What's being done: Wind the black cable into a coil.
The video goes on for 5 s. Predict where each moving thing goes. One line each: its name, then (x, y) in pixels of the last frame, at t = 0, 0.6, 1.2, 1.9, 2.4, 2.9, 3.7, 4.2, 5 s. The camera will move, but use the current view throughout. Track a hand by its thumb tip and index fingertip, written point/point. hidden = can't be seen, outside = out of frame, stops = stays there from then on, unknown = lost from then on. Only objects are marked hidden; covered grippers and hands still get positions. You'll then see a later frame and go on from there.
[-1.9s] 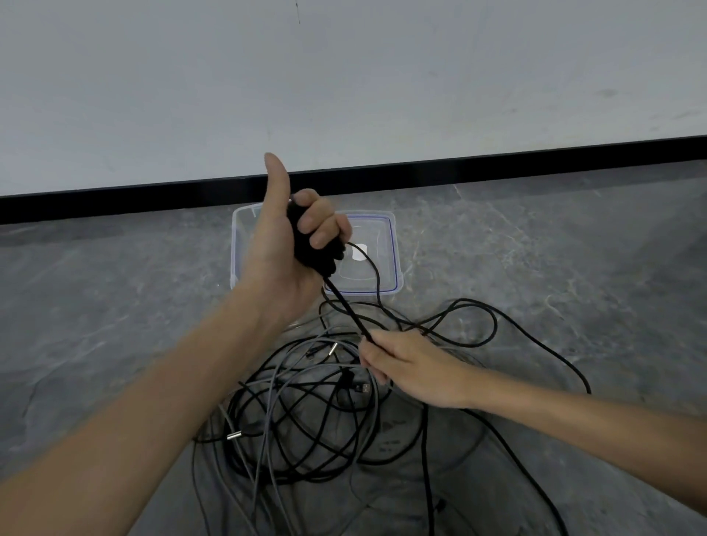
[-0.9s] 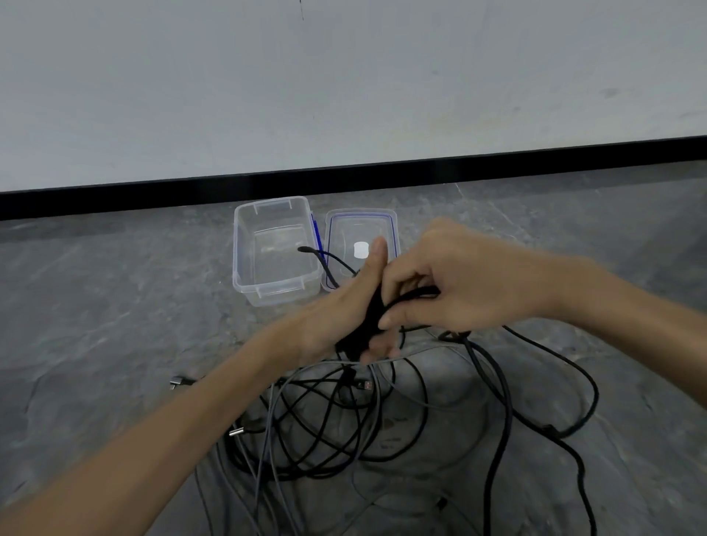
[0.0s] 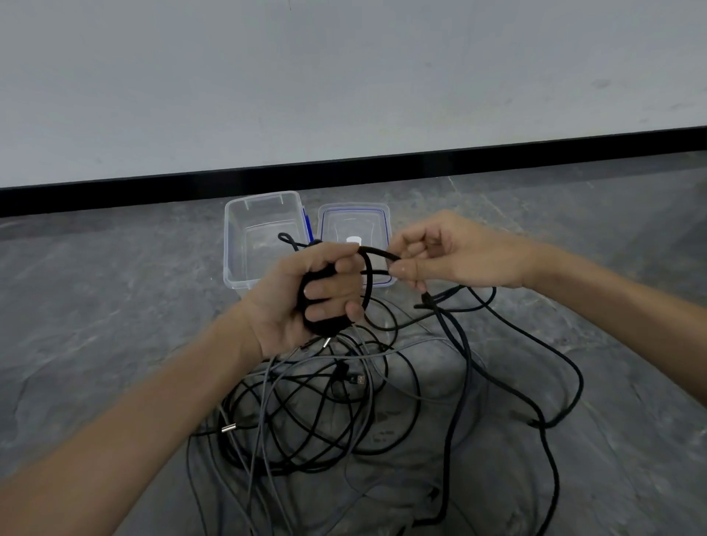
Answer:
thick black cable: (323, 301) (316, 286) (294, 267) (294, 274) (308, 299) (331, 285) (328, 284) (329, 287) (311, 295)
left hand: (364, 249)/(343, 271) (350, 216)/(327, 238) (303, 197)/(297, 217) (299, 208)/(301, 227) (324, 250)/(339, 261) (351, 234)/(365, 267) (347, 230)/(356, 258) (351, 242)/(354, 266) (341, 252)/(344, 269)
right hand: (390, 273)/(387, 276) (436, 279)/(393, 250) (411, 256)/(421, 249) (425, 233)/(411, 239) (428, 192)/(421, 211) (363, 286)/(353, 296) (340, 234)/(327, 227) (352, 240)/(345, 247) (397, 243)/(362, 218)

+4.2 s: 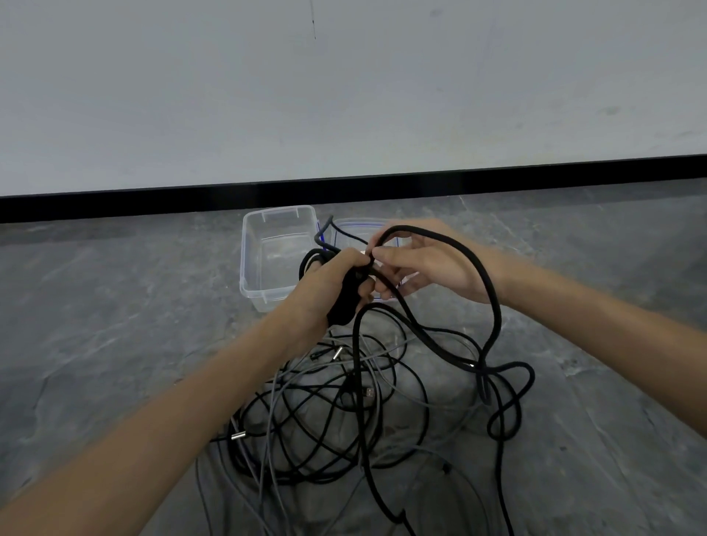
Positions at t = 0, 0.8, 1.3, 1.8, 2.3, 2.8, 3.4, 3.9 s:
thick black cable: (347, 298) (329, 306) (311, 265) (335, 275) (270, 275) (301, 239) (349, 304) (351, 277)
left hand: (369, 257)/(371, 280) (358, 266)/(360, 282) (359, 257)/(352, 286) (377, 285)/(367, 308) (311, 275)/(321, 280) (336, 230)/(347, 241) (378, 249)/(376, 275) (379, 202)/(364, 231)
right hand: (370, 255)/(364, 261) (414, 260)/(380, 234) (425, 253)/(406, 259) (335, 209)/(328, 221) (539, 196)/(521, 166) (444, 357)/(434, 362) (375, 217)/(374, 237) (355, 301)/(359, 329)

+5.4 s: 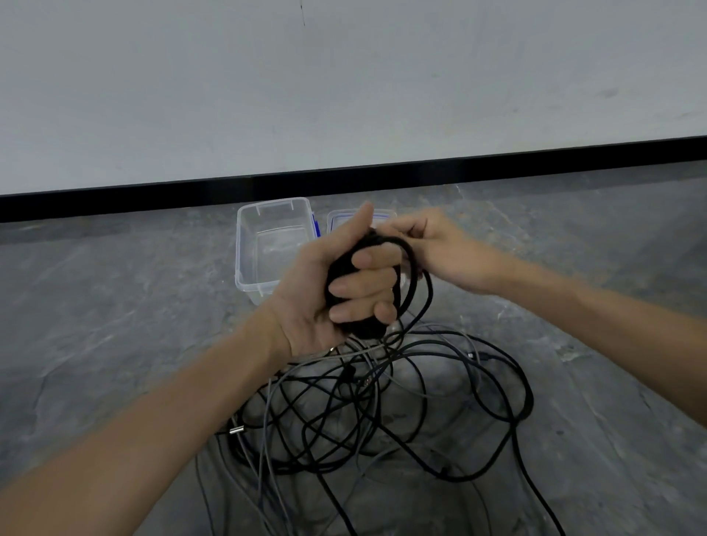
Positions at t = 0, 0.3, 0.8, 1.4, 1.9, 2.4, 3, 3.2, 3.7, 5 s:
thick black cable: (351, 301) (340, 255) (310, 244) (274, 230) (335, 271) (403, 332) (348, 241) (308, 215) (305, 248) (377, 291)
left hand: (389, 210)/(379, 268) (348, 167)/(342, 214) (295, 162)/(297, 200) (247, 157)/(264, 187) (375, 243)/(367, 312) (444, 267)/(438, 334) (348, 132)/(352, 189) (262, 106)/(293, 160) (363, 238)/(330, 291) (424, 252)/(427, 292)
right hand: (369, 234)/(367, 252) (358, 278)/(356, 299) (355, 333)/(358, 359) (359, 343)/(373, 375) (356, 291)/(373, 306) (402, 271)/(402, 266) (376, 259)/(390, 309) (364, 320)/(370, 352) (349, 326)/(380, 345) (394, 242)/(375, 267)

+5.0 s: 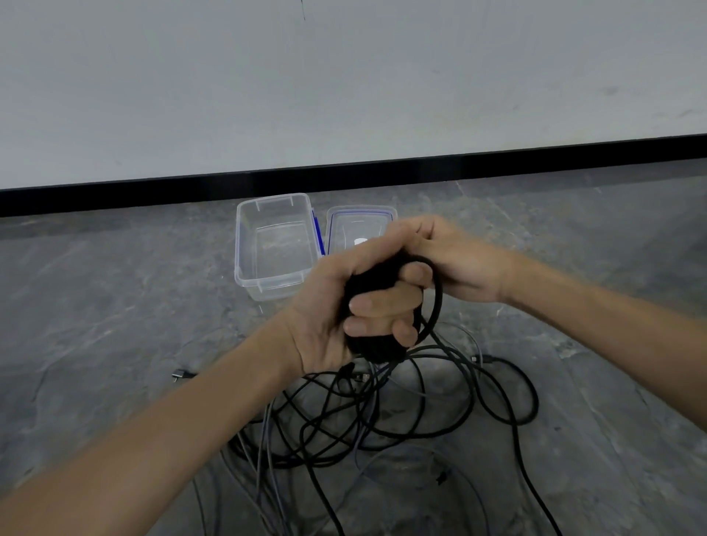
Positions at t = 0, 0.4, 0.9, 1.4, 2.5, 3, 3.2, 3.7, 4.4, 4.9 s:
thick black cable: (376, 285) (357, 292) (302, 235) (332, 261) (363, 300) (348, 271) (346, 262) (295, 230) (381, 322) (358, 279)
left hand: (422, 245)/(426, 285) (377, 212)/(359, 246) (338, 210)/(335, 247) (381, 264)/(361, 306) (390, 209)/(379, 256) (343, 191)/(333, 224) (331, 188)/(331, 221) (341, 213)/(339, 247) (433, 300)/(411, 332) (375, 174)/(372, 223)
right hand: (392, 236)/(374, 262) (377, 285)/(370, 303) (349, 351)/(357, 372) (371, 307)/(384, 339) (388, 241)/(385, 258) (372, 300)/(380, 321) (358, 335)/(367, 347) (363, 354)/(385, 383) (398, 270)/(409, 263) (379, 249)/(386, 280)

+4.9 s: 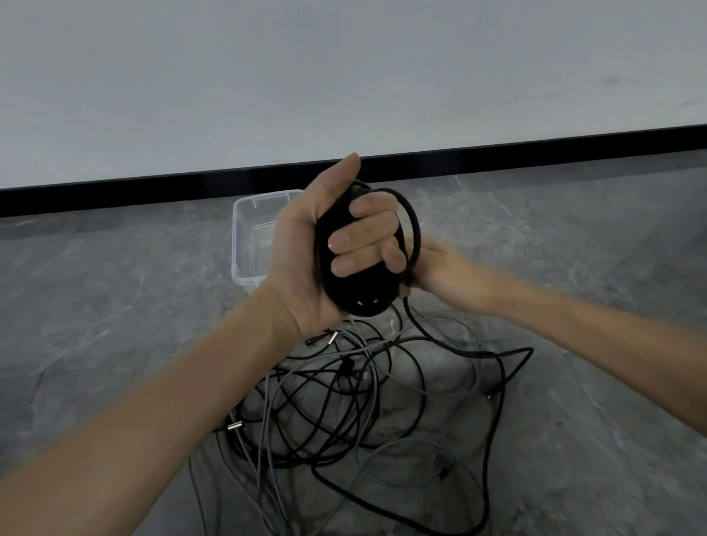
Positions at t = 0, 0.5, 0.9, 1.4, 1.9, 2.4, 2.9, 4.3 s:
thick black cable: (356, 276) (308, 255) (316, 238) (373, 311) (378, 320) (353, 256) (306, 226) (351, 336)
left hand: (372, 167)/(369, 218) (309, 190)/(316, 229) (369, 224)/(357, 276) (435, 347)/(401, 355) (441, 296)/(422, 323) (382, 194)/(373, 237) (355, 204)/(347, 253) (397, 297)/(388, 347)
right hand: (377, 245)/(385, 277) (365, 333)/(375, 364) (360, 311)/(389, 336) (386, 320)/(395, 285) (394, 235)/(401, 257) (380, 290)/(386, 323) (352, 335)/(359, 370) (385, 256)/(404, 265)

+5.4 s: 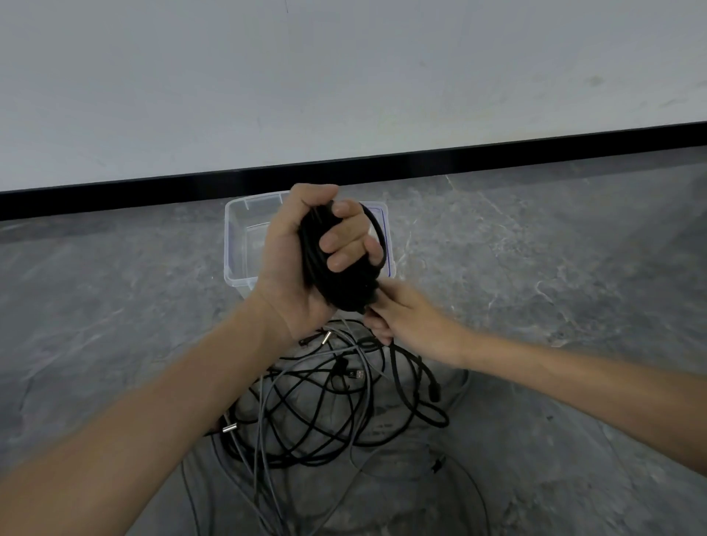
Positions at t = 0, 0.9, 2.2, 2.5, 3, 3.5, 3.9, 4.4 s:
thick black cable: (335, 271) (321, 259) (355, 329) (361, 318) (349, 293) (318, 262) (301, 239) (322, 259)
left hand: (345, 195)/(341, 221) (330, 198)/(332, 225) (354, 242)/(396, 333) (411, 286)/(394, 314) (371, 224)/(356, 246) (313, 200)/(306, 225) (348, 224)/(349, 262) (347, 208)/(344, 243)
right hand: (357, 284)/(361, 309) (359, 358)/(371, 381) (369, 263)/(376, 269) (382, 252)/(389, 256) (380, 261)/(373, 308) (360, 347)/(359, 371) (345, 325)/(367, 345) (355, 363)/(361, 384)

